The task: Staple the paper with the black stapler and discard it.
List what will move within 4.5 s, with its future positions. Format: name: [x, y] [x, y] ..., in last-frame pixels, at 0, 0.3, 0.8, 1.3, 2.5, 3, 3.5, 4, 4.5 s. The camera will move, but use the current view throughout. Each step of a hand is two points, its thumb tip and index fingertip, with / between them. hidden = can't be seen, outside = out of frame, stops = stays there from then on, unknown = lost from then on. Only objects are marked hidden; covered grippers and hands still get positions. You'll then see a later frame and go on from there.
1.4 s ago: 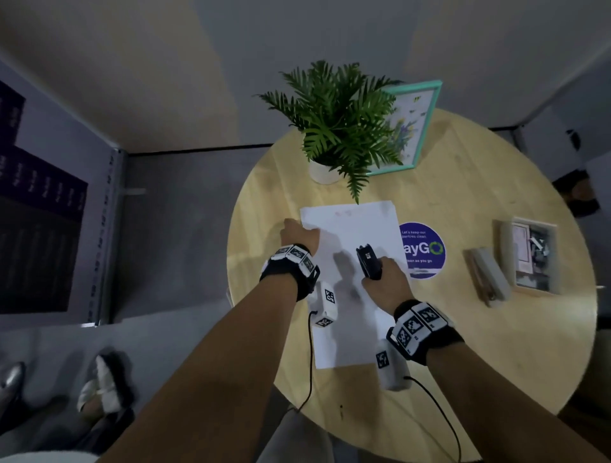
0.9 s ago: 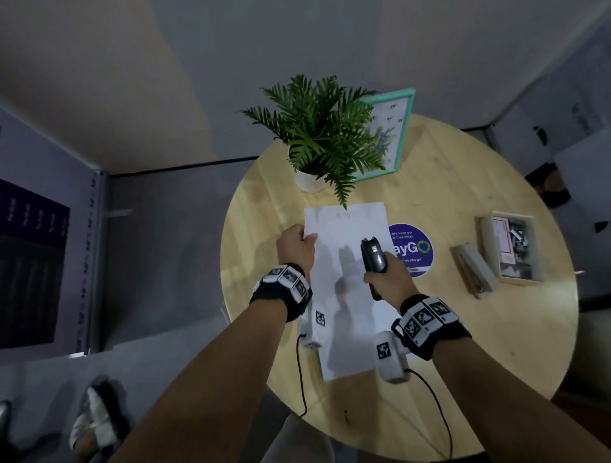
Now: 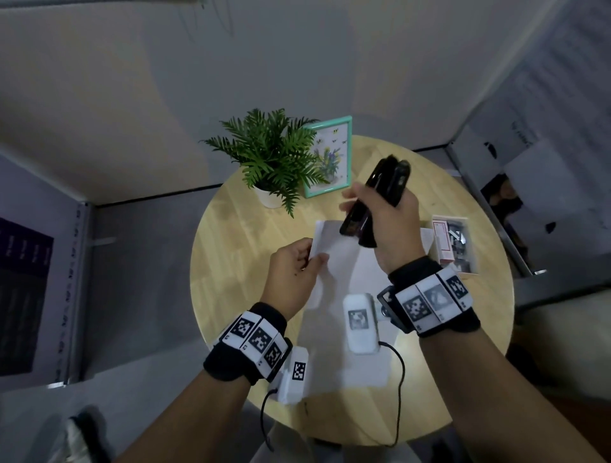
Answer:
white paper sheet: [342, 305] [364, 297] [366, 305] [367, 309] [326, 285] [321, 285] [328, 283] [339, 254] [338, 282]
black stapler: [377, 199] [378, 182] [368, 187] [375, 182] [373, 240] [369, 240] [374, 233] [417, 227] [384, 262]
left hand: [323, 255]/[333, 247] [335, 251]/[342, 250] [347, 247]/[345, 244] [346, 253]/[347, 247] [305, 249]/[328, 238] [302, 246]/[320, 232] [313, 241]/[324, 219] [301, 238]/[298, 227] [292, 265]/[289, 259]
right hand: [350, 189]/[353, 194] [363, 152]/[363, 168] [355, 149]/[357, 173] [359, 146]/[355, 172] [346, 228]/[362, 224] [334, 240]/[353, 228] [348, 219]/[363, 219] [405, 218]/[421, 207] [396, 263]/[394, 263]

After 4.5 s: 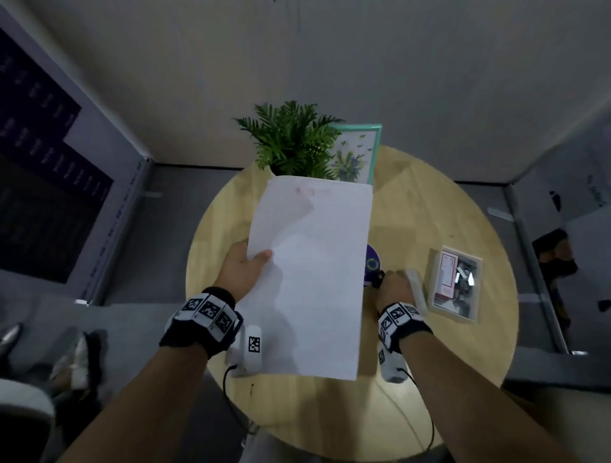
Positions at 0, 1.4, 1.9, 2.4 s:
white paper sheet: [308, 277] [147, 308] [192, 309] [188, 304]
black stapler: [377, 279] [321, 286] hidden hidden
left hand: [268, 247]/[271, 242] [121, 298]/[125, 289] [177, 299]/[176, 293] [167, 294]/[170, 289]
right hand: [384, 281]/[384, 281] [154, 344]/[152, 348] [202, 340]/[202, 338] [187, 333]/[197, 334]

